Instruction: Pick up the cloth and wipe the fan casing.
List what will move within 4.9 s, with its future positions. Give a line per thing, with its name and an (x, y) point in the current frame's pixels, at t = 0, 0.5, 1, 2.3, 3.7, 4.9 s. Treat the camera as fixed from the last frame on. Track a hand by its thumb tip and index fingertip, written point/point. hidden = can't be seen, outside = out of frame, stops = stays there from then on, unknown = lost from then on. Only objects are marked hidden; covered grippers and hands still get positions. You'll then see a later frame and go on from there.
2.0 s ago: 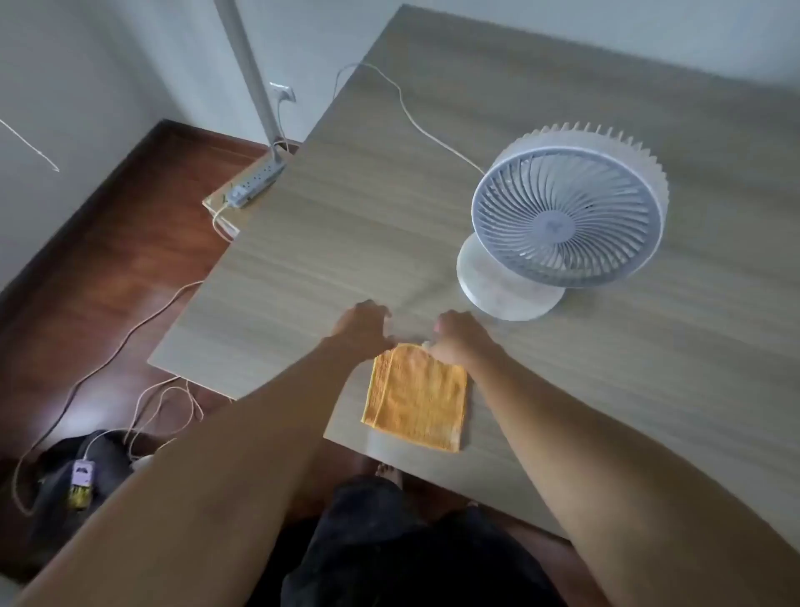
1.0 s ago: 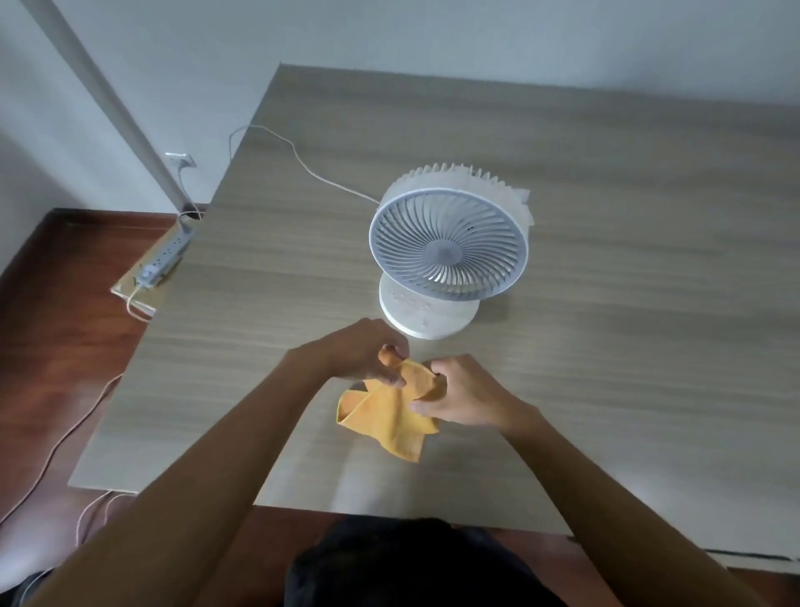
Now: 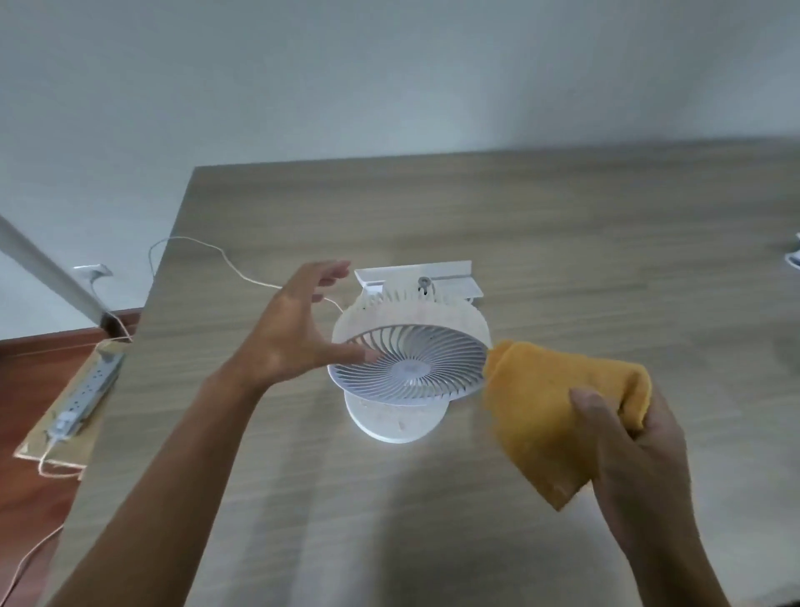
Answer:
orange cleaning cloth: (556, 411) (492, 346) (463, 313) (464, 382) (449, 322) (360, 388)
left hand: (375, 360)/(349, 269) (377, 375)/(370, 321) (377, 371)/(373, 319) (378, 369)/(371, 320) (476, 293)/(445, 249) (327, 325)/(361, 333)
right hand: (580, 385)/(589, 387) (498, 344)/(481, 337) (411, 325)/(420, 299) (502, 359)/(476, 345) (520, 322)/(505, 295) (458, 358)/(465, 298)

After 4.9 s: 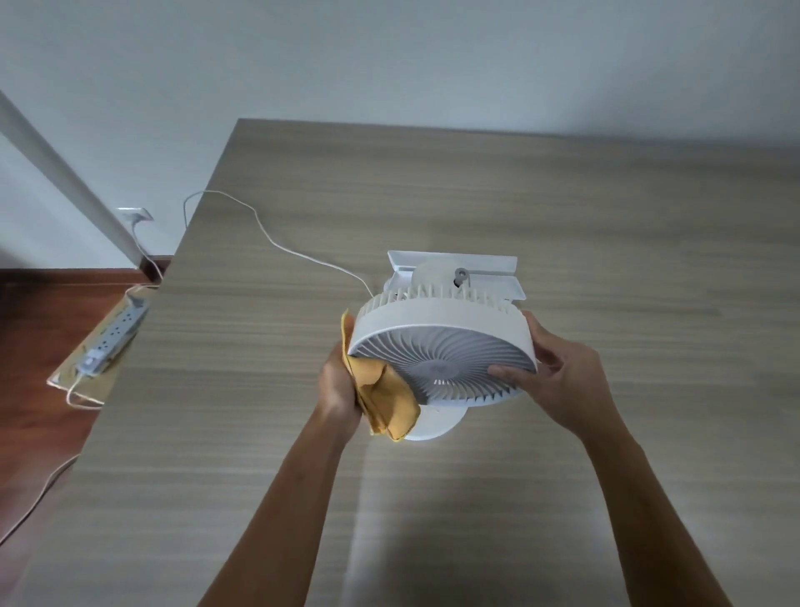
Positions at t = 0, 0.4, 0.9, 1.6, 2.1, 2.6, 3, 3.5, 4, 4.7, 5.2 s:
orange cleaning cloth: (378, 388) (395, 327) (394, 328) (382, 387) (394, 320) (433, 328) (426, 321) (509, 341) (497, 387) (469, 315) (463, 325)
left hand: (352, 314)/(387, 327) (414, 289)/(397, 259) (408, 295)/(408, 258) (345, 327)/(385, 334) (416, 287)/(405, 249) (430, 248)/(435, 206) (366, 378)/(357, 286) (390, 370)/(373, 318) (399, 365)/(377, 316) (391, 380)/(379, 319) (381, 387)/(380, 321)
right hand: (494, 376)/(513, 308) (491, 375)/(507, 311) (485, 381)/(503, 315) (485, 374)/(502, 311) (481, 375)/(499, 316) (503, 392)/(524, 307) (360, 298)/(370, 268) (539, 331)/(513, 319) (516, 359)/(498, 339) (418, 309)/(428, 274) (421, 331)/(415, 292)

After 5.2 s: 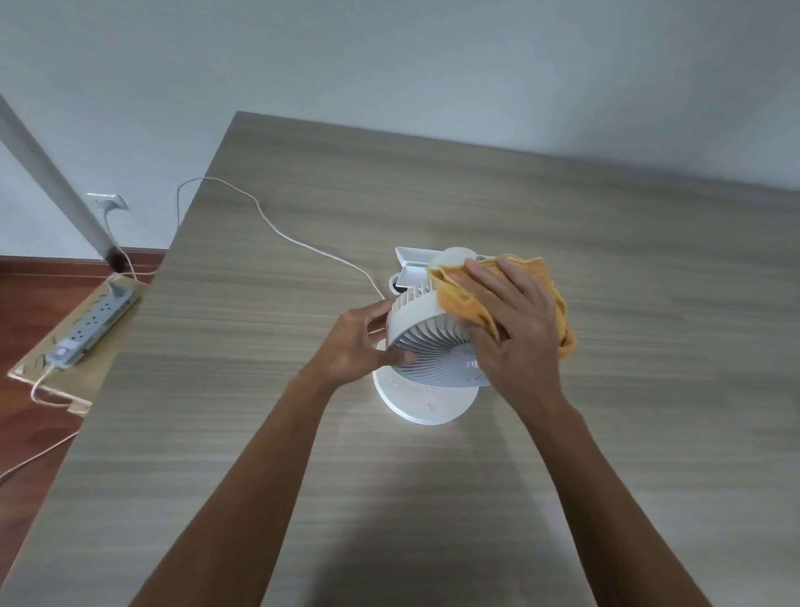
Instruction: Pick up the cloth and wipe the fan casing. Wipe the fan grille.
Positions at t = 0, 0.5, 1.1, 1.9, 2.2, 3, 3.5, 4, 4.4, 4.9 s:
orange cleaning cloth: (504, 302) (492, 315) (472, 336) (452, 379) (467, 393) (439, 385) (451, 381) (451, 392) (436, 401) (445, 420)
left hand: (412, 366)/(408, 305) (408, 351)/(404, 294) (399, 305)/(410, 297) (406, 340)/(424, 336) (405, 356)/(418, 342) (399, 329)/(421, 323) (393, 326)/(418, 319) (395, 331)/(422, 316) (399, 338)/(431, 321) (399, 334)/(432, 325)
right hand: (467, 306)/(464, 269) (467, 346)/(474, 304) (445, 355)/(440, 326) (430, 377)/(444, 335) (452, 398)/(463, 363) (416, 371)/(422, 345) (425, 370)/(434, 343) (428, 379)/(445, 341) (421, 378)/(451, 340) (428, 407)/(448, 364)

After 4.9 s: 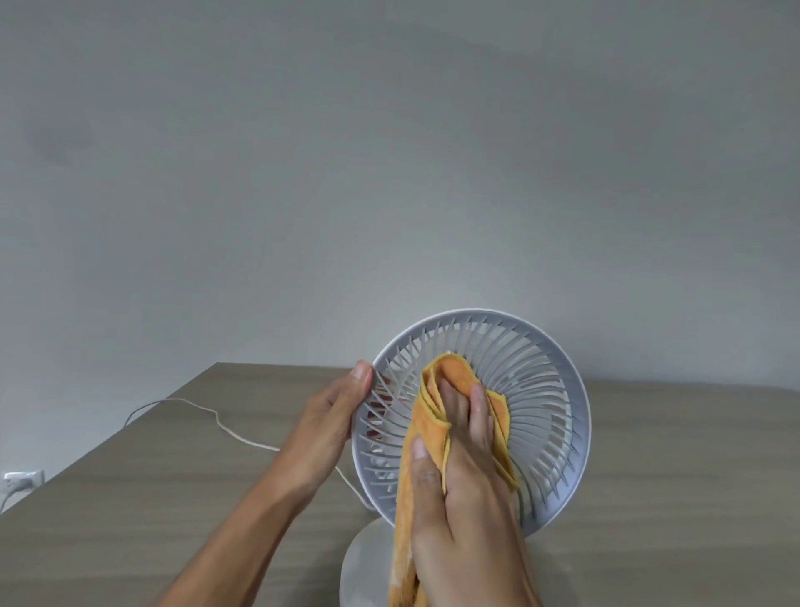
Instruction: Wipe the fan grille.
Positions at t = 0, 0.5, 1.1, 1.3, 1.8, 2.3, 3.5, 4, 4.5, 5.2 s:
orange cleaning cloth: (450, 457) (442, 478) (456, 478) (439, 465) (467, 450) (448, 447) (449, 466) (437, 474) (471, 489) (471, 489)
left hand: (367, 359)/(408, 375) (366, 367)/(405, 386) (380, 358)/(418, 383) (375, 355)/(415, 378) (378, 355)/(416, 380) (385, 356)/(415, 371) (379, 356)/(415, 370) (382, 357)/(420, 383) (384, 358)/(423, 377) (387, 356)/(427, 379)
right hand: (419, 433)/(430, 361) (416, 467)/(447, 398) (418, 463)/(432, 398) (398, 448)/(419, 382) (428, 425)/(450, 360) (414, 424)/(429, 361) (417, 430)/(436, 370) (423, 431)/(442, 368) (445, 478)/(462, 409) (460, 446)/(465, 386)

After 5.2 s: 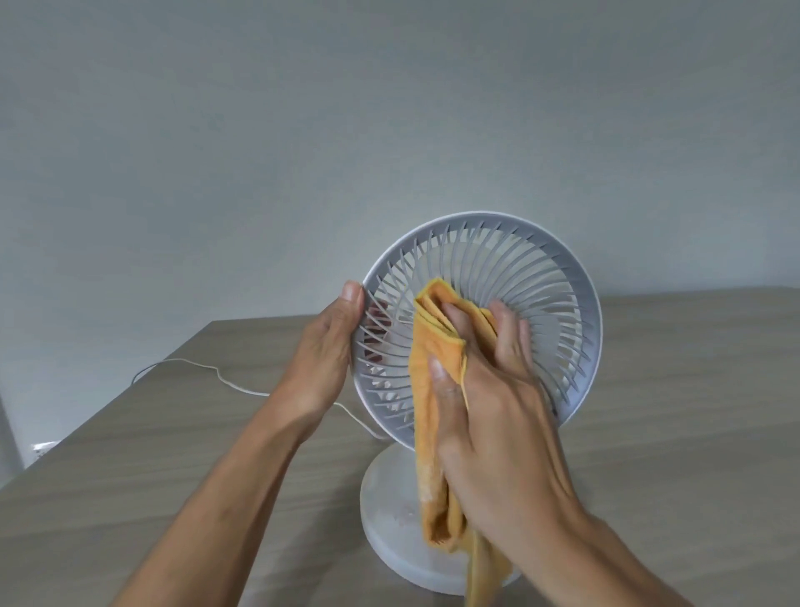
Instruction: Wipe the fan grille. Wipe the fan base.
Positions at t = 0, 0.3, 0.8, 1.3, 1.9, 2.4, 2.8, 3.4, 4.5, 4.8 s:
orange cleaning cloth: (455, 400) (471, 421) (506, 457) (493, 351) (494, 409) (470, 425) (435, 429) (466, 479) (523, 531) (512, 551)
left hand: (357, 278)/(406, 300) (359, 279)/(407, 296) (354, 278)/(407, 293) (358, 278)/(410, 292) (359, 273)/(417, 287) (356, 282)/(414, 293) (349, 284)/(400, 291) (351, 283)/(402, 295) (438, 580)/(407, 449) (436, 582)/(397, 445)
right hand: (440, 360)/(444, 299) (477, 421)/(492, 349) (514, 441)/(529, 368) (464, 311)/(483, 254) (462, 399)/(469, 333) (439, 421)/(440, 348) (400, 427)/(387, 355) (465, 465)/(421, 433) (492, 460)/(471, 436) (490, 517)/(484, 498)

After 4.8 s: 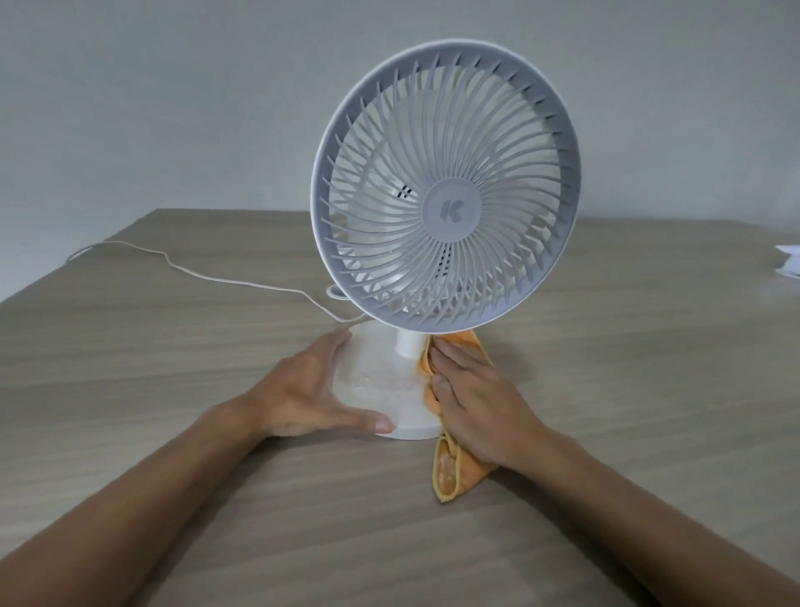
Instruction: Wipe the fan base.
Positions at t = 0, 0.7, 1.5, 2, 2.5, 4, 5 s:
orange cleaning cloth: (458, 411) (480, 403) (435, 416) (441, 414) (374, 389) (383, 404) (418, 406)
left hand: (387, 428)/(357, 323) (386, 425)/(364, 326) (388, 431)/(361, 327) (453, 427)/(466, 375) (361, 384)/(353, 376) (341, 314)/(352, 302) (351, 358)/(363, 339)
right hand: (441, 383)/(437, 369) (457, 351)/(450, 349) (395, 380)/(421, 344) (483, 373)/(455, 358) (454, 386)/(447, 351) (407, 384)/(401, 329) (413, 388)/(395, 368)

